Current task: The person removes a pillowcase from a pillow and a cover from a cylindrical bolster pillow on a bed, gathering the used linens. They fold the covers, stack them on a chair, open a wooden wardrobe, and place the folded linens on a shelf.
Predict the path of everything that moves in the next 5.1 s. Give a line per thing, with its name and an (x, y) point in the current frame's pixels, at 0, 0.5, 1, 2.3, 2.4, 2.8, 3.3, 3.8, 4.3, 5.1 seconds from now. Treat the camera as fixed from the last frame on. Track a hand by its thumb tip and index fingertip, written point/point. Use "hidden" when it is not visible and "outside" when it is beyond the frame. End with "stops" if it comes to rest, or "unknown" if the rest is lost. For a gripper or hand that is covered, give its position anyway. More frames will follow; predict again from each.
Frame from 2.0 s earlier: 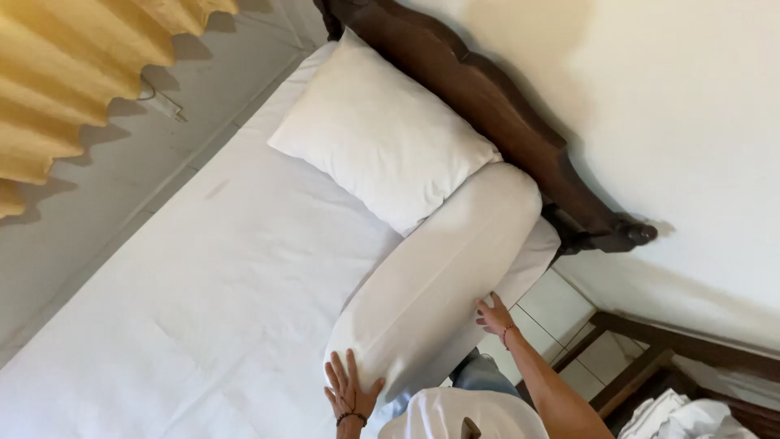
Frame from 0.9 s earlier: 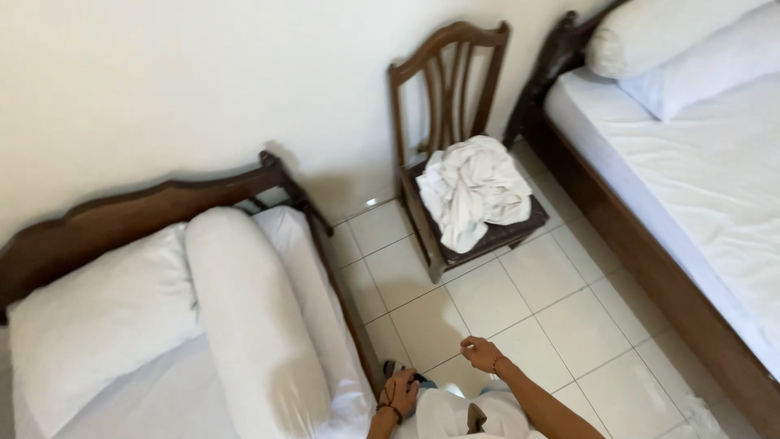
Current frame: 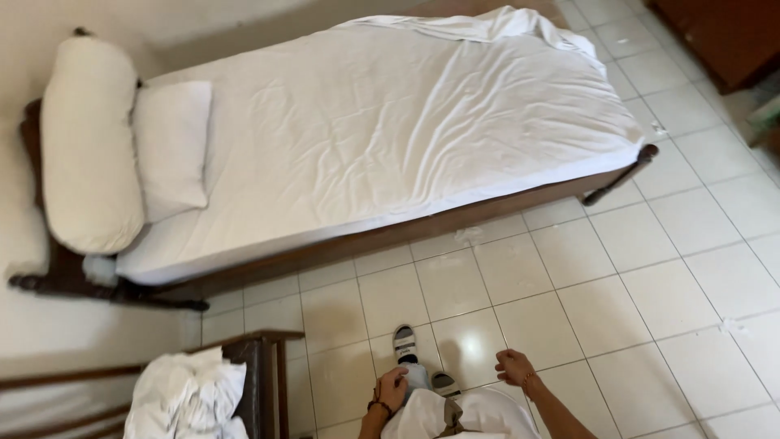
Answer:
white bed sheet: (390, 134) (390, 134) (390, 134) (390, 134) (535, 54) (551, 39) (530, 24) outside (466, 21) (454, 55)
left hand: (405, 377)/(406, 368) (415, 283)/(418, 280) (489, 243)/(491, 244) (630, 87)/(625, 89) (633, 87)/(627, 90) (657, 72)/(647, 82) (630, 65)/(627, 75) (573, 66)/(584, 80) (576, 36)/(553, 40) (494, 75)/(486, 77)
right hand: (497, 351)/(495, 355) (508, 317)/(509, 319) (560, 265)/(560, 268) (700, 104)/(705, 112) (692, 102)/(705, 109) (675, 102)/(676, 108) (667, 41)/(662, 57) (638, 16)/(630, 23) (584, 32)/(572, 55) (579, 73)/(559, 90)

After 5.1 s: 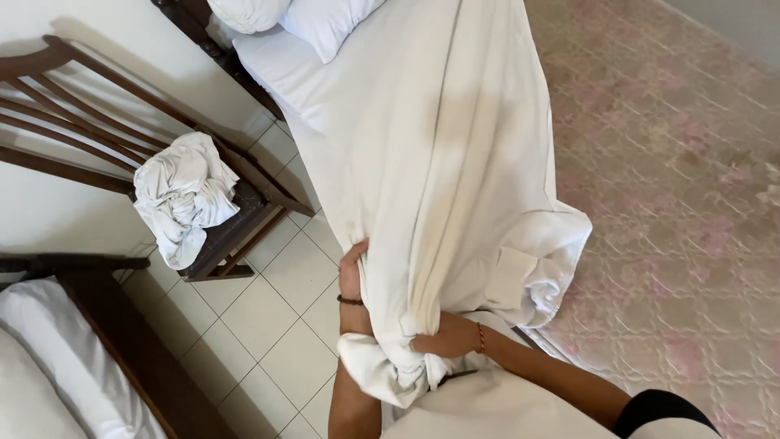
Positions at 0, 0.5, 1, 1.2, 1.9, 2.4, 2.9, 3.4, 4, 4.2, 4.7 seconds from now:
white bed sheet: (427, 171) (402, 47) (396, 26) (392, 16) outside stops
white bolster with drawstring cover: (247, 15) (247, 15) (247, 15) (247, 15) (247, 15) outside outside outside (426, 2) (423, 4) (441, 9)
left hand: (358, 240)/(377, 230) (401, 157)/(410, 131) (269, 44)/(299, 46) (238, 8)/(253, 7) (347, 104)/(350, 111) outside outside (297, 6)/(300, 6) (322, 22)/(317, 19) (347, 33)/(347, 36) (391, 17)/(394, 20)
right hand: (416, 345)/(405, 326) (404, 108)/(389, 122) (380, 61)/(387, 49) (406, 52)/(413, 26) (401, 111)/(408, 116) (382, 64)/(383, 67) (333, 46)/(339, 51) outside (335, 46)/(357, 68) (338, 44)/(369, 62) (377, 55)/(399, 65)

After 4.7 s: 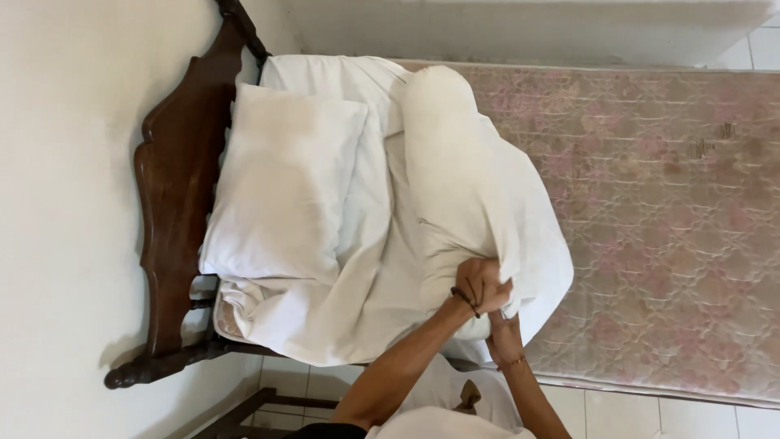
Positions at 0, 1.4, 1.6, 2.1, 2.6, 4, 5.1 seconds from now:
white bed sheet: (390, 244) (390, 244) (390, 244) (390, 244) (390, 244) (390, 244) (439, 202)
white bolster with drawstring cover: (457, 195) (663, 232) stops
white rectangular pillow: (285, 183) (287, 197) (282, 191) (353, 255) (370, 249) (755, 242) (776, 312)
left hand: (512, 281)/(505, 276) (288, 265)/(304, 279) (287, 248)/(295, 254) (393, 308)/(405, 316) (338, 281)/(344, 284) (392, 344)/(389, 348) (344, 345)/(338, 352)
right hand: (490, 303)/(497, 285) (528, 333)/(525, 333) (499, 324)/(494, 323) (419, 268)/(425, 279) (425, 291)/(426, 281) (759, 332)/(772, 332) (492, 308)/(491, 316)

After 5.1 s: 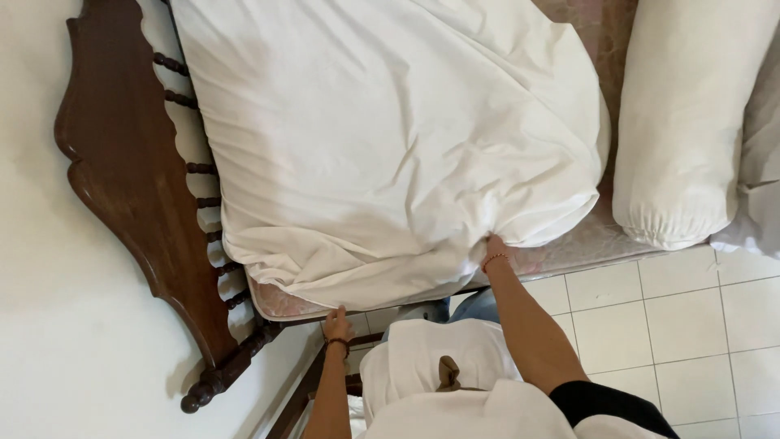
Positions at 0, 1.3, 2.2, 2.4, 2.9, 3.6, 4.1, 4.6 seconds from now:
white bed sheet: (396, 140) (342, 165) (405, 227) (430, 252) (420, 251) (389, 358) outside outside
left hand: (344, 302)/(342, 307) (450, 310)/(458, 298) (414, 277)/(391, 242) (401, 280)/(387, 244) (403, 334)/(398, 289) outside/(306, 431) outside outside
right hand: (489, 230)/(490, 236) (458, 263)/(455, 260) (495, 234)/(491, 213) (478, 214)/(477, 189) (442, 216)/(442, 172) (444, 263)/(425, 234) (439, 338)/(425, 332) outside

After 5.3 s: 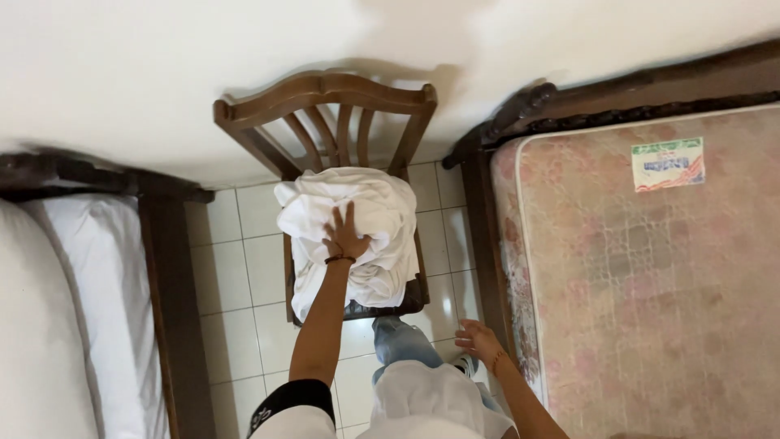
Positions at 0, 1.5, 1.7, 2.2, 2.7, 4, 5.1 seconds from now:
white bed sheet: (350, 226) (517, 320) (517, 320) hidden hidden hidden hidden
left hand: (370, 238)/(353, 202) (570, 437)/(580, 429) (592, 432)/(599, 420) outside outside outside outside
right hand: (467, 325)/(460, 321) outside outside outside outside outside outside

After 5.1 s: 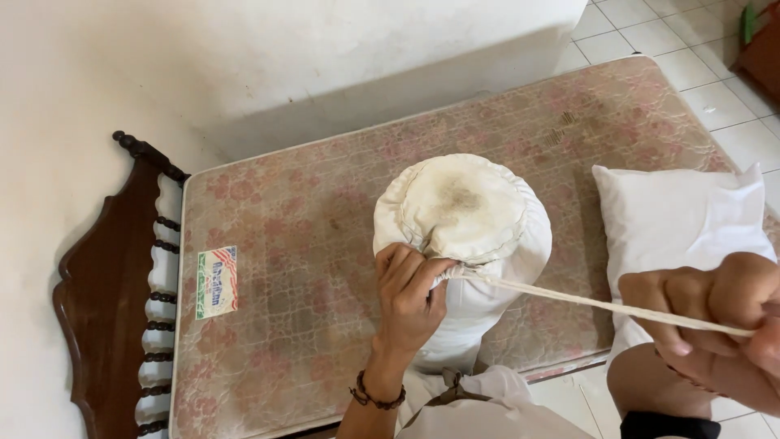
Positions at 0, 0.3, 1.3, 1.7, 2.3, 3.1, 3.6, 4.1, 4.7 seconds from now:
white bolster with drawstring cover: (463, 244) (483, 239) (487, 252) (484, 247) (448, 249) (442, 283) (447, 292) (405, 326) (434, 298)
left hand: (440, 268)/(449, 260) (501, 306)/(490, 274) (467, 287)/(472, 289) (423, 309)/(445, 311) (364, 295)/(419, 286) (364, 352)/(358, 336) (354, 322)/(357, 326) (273, 287)/(285, 288) (366, 277)/(363, 272)
right hand: (757, 319)/(747, 338) (661, 312)/(651, 331) (520, 287)/(505, 258) (509, 272)/(503, 263) (462, 339)/(449, 293) (527, 296)/(534, 290) (536, 301)/(525, 262) (501, 350)/(481, 294) (465, 329)/(449, 263)

